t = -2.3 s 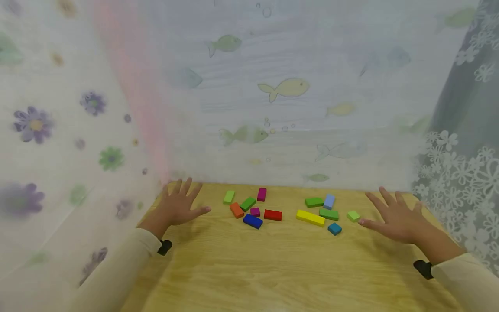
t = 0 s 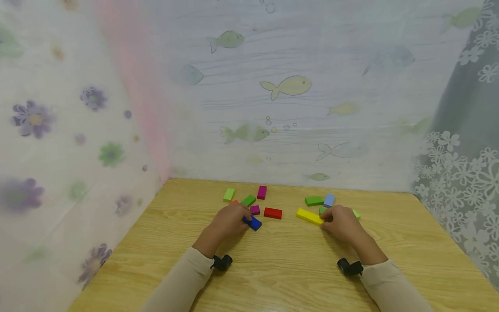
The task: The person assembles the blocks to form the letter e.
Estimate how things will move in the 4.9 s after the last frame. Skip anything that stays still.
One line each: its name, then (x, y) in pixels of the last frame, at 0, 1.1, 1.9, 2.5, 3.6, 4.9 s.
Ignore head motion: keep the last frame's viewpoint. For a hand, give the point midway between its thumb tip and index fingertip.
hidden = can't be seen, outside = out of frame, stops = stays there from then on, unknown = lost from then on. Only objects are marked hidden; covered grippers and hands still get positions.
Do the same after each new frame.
dark blue block: (253, 223) (265, 226) (268, 226) stops
long yellow block: (310, 217) (304, 225) (294, 229) stops
left hand: (247, 225) (258, 229) (260, 230) (263, 231) (262, 226) (261, 225)
right hand: (318, 222) (313, 228) (305, 231) (303, 230) (302, 229) (323, 213)

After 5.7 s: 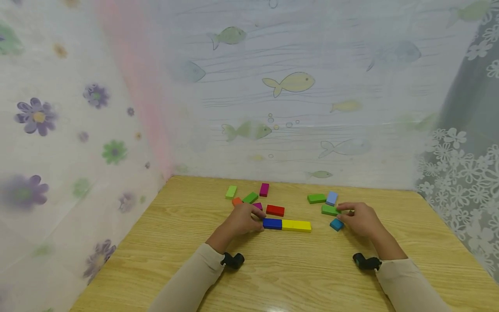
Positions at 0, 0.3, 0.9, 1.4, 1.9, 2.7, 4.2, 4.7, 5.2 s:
green block: (331, 211) (332, 211) (334, 211) (329, 208) (320, 213) (313, 215) stops
right hand: (334, 213) (337, 214) (339, 217) (331, 213) (322, 216) (315, 222) (310, 222) stops

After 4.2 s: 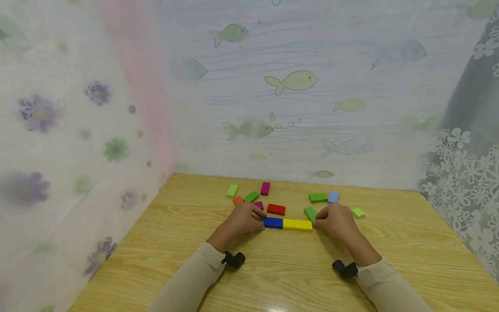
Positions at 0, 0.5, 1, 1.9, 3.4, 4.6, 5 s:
right hand: (312, 222) (311, 222) (310, 221) (320, 208) (330, 199) (332, 203) (333, 196)

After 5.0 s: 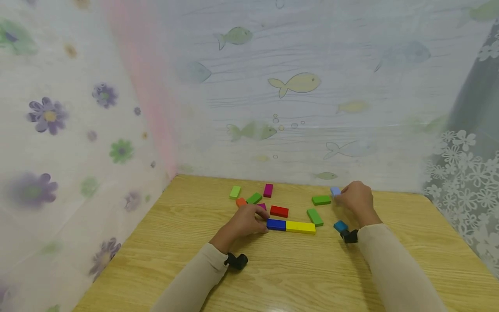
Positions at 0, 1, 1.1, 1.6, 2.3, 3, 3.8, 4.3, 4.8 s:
light blue block: (336, 192) (310, 192) (307, 193) (300, 198) (298, 202) (297, 203) (298, 204) (298, 204) (293, 202)
right hand: (336, 198) (311, 196) (309, 196) (302, 200) (300, 203) (300, 204) (301, 205) (300, 204) (287, 203)

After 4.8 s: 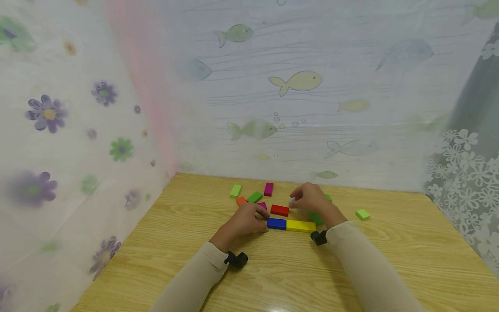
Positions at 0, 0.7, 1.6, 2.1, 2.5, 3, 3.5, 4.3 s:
red block: (280, 210) (279, 209) (280, 198) stops
right hand: (288, 202) (279, 211) (280, 199) (280, 198) (282, 199) (282, 201) (284, 200) (291, 195)

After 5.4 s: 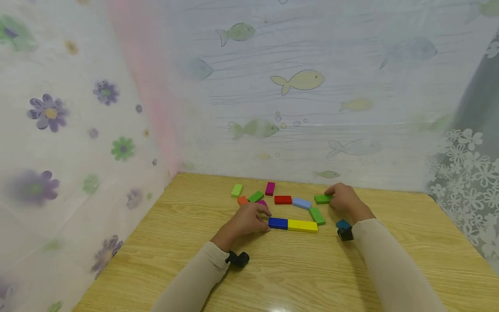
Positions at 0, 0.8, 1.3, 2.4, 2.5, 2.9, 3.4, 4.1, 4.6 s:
green block: (324, 198) (315, 190) (293, 189) (269, 197) (268, 198) (267, 200) stops
right hand: (327, 198) (317, 191) (295, 191) (271, 198) stops

